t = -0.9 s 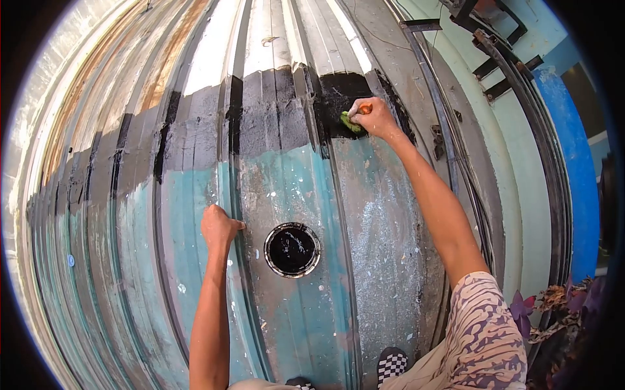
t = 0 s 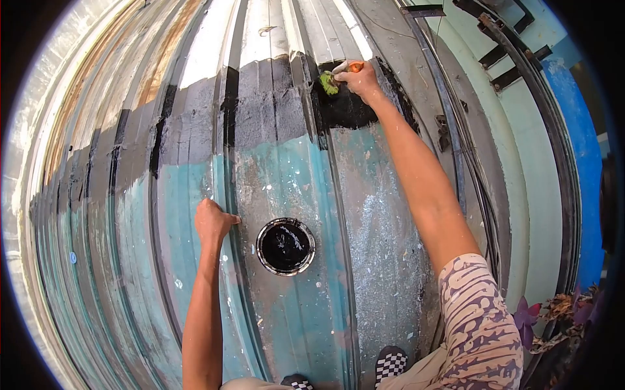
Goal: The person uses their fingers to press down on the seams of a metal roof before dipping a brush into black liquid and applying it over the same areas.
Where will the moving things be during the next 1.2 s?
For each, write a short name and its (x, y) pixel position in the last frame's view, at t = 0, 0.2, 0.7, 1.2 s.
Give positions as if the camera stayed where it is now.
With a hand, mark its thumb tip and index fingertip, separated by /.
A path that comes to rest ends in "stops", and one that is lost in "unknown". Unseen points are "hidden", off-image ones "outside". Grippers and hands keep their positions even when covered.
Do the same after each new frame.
green paintbrush with orange handle tip: (337, 78) (375, 73) (371, 85) (364, 63)
right hand: (340, 76)/(339, 71) (377, 75)/(376, 72) (379, 82)/(373, 82) (368, 64)/(364, 61)

